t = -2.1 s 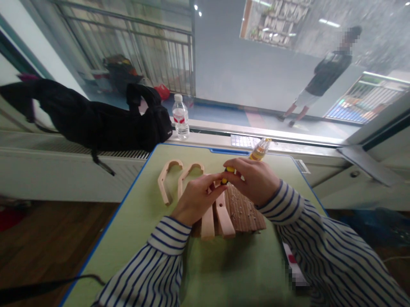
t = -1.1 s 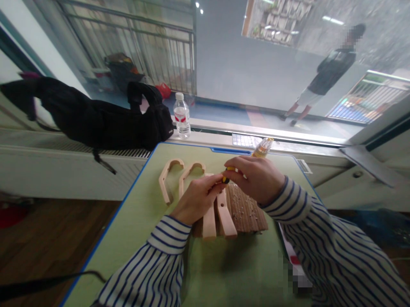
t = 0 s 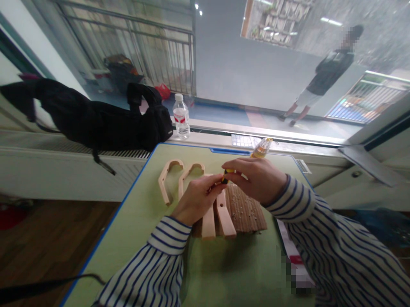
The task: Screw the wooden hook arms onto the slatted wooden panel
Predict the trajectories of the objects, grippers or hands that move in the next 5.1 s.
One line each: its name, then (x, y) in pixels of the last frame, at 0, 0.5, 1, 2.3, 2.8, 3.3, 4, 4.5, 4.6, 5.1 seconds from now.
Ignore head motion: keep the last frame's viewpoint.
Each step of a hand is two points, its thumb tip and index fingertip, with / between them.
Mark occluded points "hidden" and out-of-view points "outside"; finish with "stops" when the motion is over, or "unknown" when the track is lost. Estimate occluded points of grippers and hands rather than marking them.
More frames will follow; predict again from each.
left hand: (224, 186)/(228, 179) (224, 185)/(231, 180) (224, 186)/(226, 179) (224, 186)/(227, 178) (225, 186)/(229, 179) (224, 186)/(230, 183) (225, 187)/(227, 180) (230, 217)/(229, 205) (239, 245)/(242, 222) (238, 238)/(244, 235)

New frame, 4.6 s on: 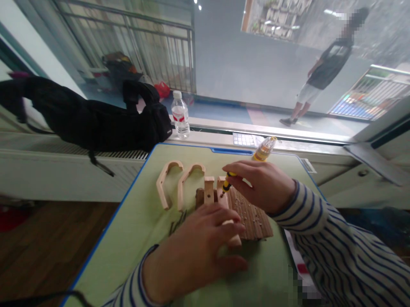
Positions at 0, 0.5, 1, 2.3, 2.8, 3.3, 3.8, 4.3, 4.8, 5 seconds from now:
left hand: (244, 261)/(246, 234) (242, 252)/(249, 248) (243, 251)/(249, 247) (232, 188)/(227, 187) (231, 188)/(226, 190) (230, 187)/(228, 192) stops

